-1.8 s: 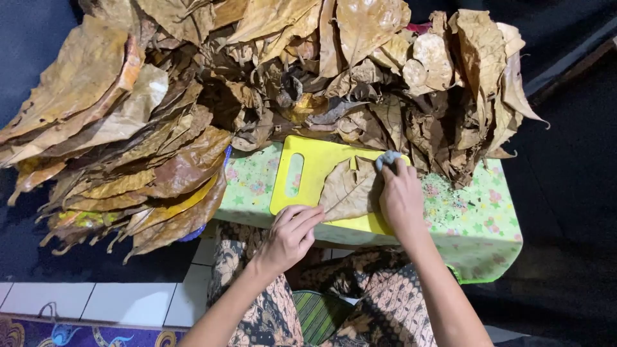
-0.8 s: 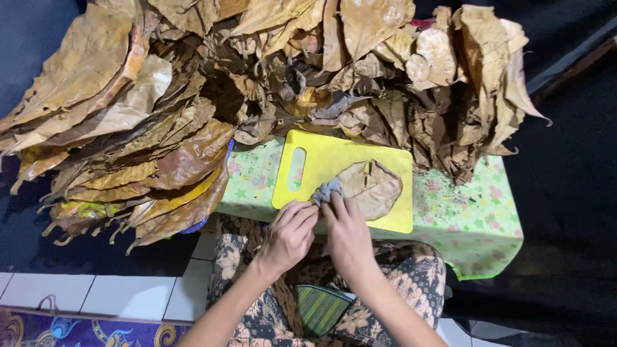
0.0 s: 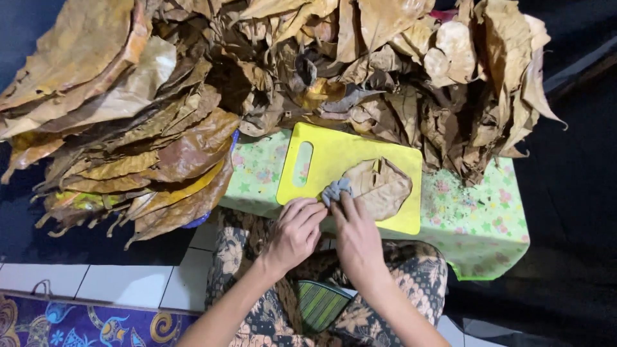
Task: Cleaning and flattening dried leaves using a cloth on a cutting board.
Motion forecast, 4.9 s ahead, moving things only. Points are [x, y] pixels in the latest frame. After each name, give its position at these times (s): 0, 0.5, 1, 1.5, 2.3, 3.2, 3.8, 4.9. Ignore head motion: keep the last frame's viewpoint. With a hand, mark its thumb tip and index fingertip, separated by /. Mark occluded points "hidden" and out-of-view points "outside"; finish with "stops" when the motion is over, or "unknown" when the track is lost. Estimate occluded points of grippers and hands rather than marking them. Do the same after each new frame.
small blue-grey cloth: [336, 191] [355, 165] [353, 174] [354, 174] [363, 154] [432, 180] [429, 176] [433, 180]
small torn dried leaf: [375, 190] [381, 188] [382, 189] [383, 188] [362, 185] [362, 191] [95, 47] [70, 13]
left hand: [318, 220]/[327, 208] [318, 219]/[331, 208] [320, 218]/[332, 209] [320, 218]/[333, 209] [322, 218]/[333, 209] [334, 223]/[340, 219] outside [64, 59]/[65, 33]
right hand: [340, 224]/[332, 201] [362, 195]/[352, 177] [361, 206]/[349, 189] [359, 209]/[346, 188] [371, 176]/[361, 164] [415, 193]/[422, 183] [422, 206]/[422, 184] [416, 200]/[426, 186]

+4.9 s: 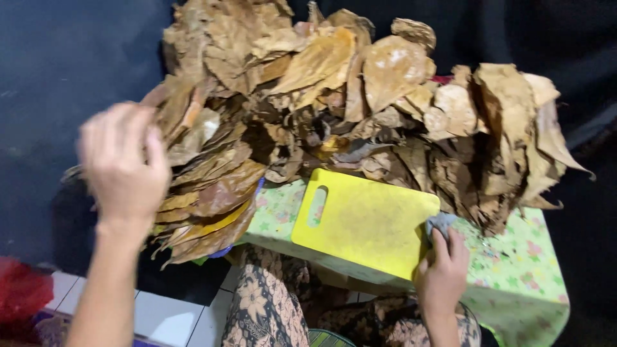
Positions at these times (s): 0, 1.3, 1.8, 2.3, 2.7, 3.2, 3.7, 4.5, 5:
small blue-grey cloth: [441, 225] [435, 224] [436, 223] [472, 230] [370, 234] [343, 234] [368, 235] [390, 231] [369, 230]
glossy oval brown leaf: [395, 69] [412, 73] [383, 220] [386, 220] [385, 224] stops
left hand: [146, 128]/[149, 113] [365, 102]/[381, 92] [334, 250]/[343, 247] [335, 249]/[341, 243] [327, 254]/[336, 245] [325, 251]/[329, 244] [326, 252]/[333, 243] [329, 251]/[333, 244] [329, 257]/[335, 244]
right hand: [425, 244]/[434, 230] [427, 239]/[429, 227] [425, 244]/[422, 230] [457, 252]/[457, 231] [377, 263]/[366, 242] [341, 268]/[340, 243] [368, 277]/[365, 260] [391, 264]/[384, 247] [382, 263]/[363, 237]

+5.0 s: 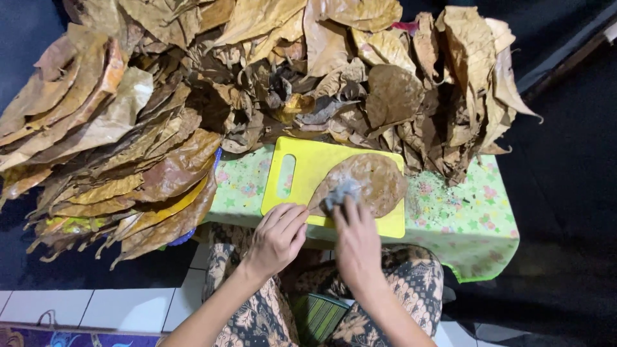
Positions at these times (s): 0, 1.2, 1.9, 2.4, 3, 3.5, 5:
small blue-grey cloth: [342, 193] [387, 175] [385, 182] [392, 170] [391, 174] [387, 181] [326, 188]
right hand: [358, 223]/[337, 201] [389, 208]/[384, 195] [391, 217]/[381, 197] [392, 198]/[387, 182] [394, 201]/[388, 184] [385, 213]/[381, 196] [337, 221]/[322, 195]

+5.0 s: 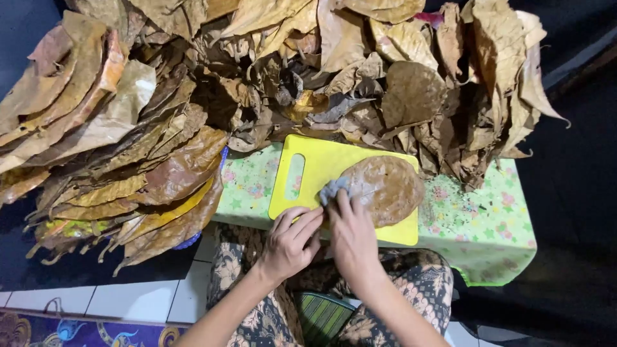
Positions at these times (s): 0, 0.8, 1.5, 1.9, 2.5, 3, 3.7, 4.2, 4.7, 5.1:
small blue-grey cloth: [335, 190] [354, 185] [345, 192] [390, 165] [386, 178] [399, 164] [444, 203] [446, 212] [337, 202] [341, 205]
glossy oval brown leaf: [377, 192] [380, 196] [380, 199] [365, 198] [363, 200] [367, 202] [364, 190] [376, 204] [383, 204] [382, 200]
left hand: [319, 230]/[322, 214] [313, 230]/[321, 219] [317, 230]/[323, 220] [317, 229]/[322, 219] [321, 229]/[322, 220] [327, 223]/[320, 223] [317, 225]/[316, 218] [326, 238]/[339, 236] [317, 231]/[323, 220] [323, 230]/[325, 217]
right hand: [344, 225]/[330, 197] [376, 222]/[351, 194] [351, 226]/[343, 204] [391, 188]/[389, 170] [387, 204]/[387, 186] [400, 192]/[393, 175] [440, 231]/[431, 203] [441, 244]/[435, 213] [339, 230]/[332, 207] [347, 238]/[341, 214]

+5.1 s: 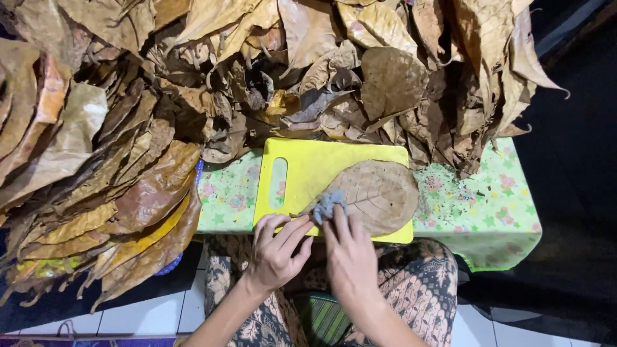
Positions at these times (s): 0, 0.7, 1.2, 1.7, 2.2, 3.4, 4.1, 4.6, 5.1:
small blue-grey cloth: [329, 205] [329, 204] [377, 194] [329, 205] [376, 190] [345, 202] [375, 191] [396, 187] [312, 200]
right hand: [339, 239]/[330, 215] [339, 247]/[325, 225] [380, 231]/[369, 211] [336, 239]/[328, 216] [392, 226]/[377, 198] [353, 245]/[336, 218] [380, 229]/[365, 209] [401, 223]/[392, 204] [318, 234]/[308, 215]

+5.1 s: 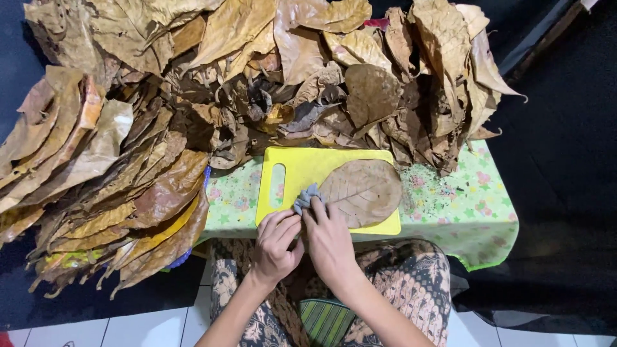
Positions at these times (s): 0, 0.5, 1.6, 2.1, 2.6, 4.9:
small blue-grey cloth: [308, 199] [326, 177] [322, 198] [364, 168] [331, 182] [381, 188]
glossy oval brown leaf: [358, 194] [360, 192] [356, 192] [344, 193] [359, 188] hidden
left hand: [302, 231]/[304, 224] [306, 229]/[309, 219] [305, 230]/[308, 221] [305, 228]/[309, 219] [321, 237]/[315, 212] [104, 245]/[97, 240]
right hand: [314, 229]/[304, 212] [326, 205]/[325, 191] [339, 234]/[320, 217] [372, 193]/[363, 179] [343, 212]/[331, 193] [377, 212]/[374, 198]

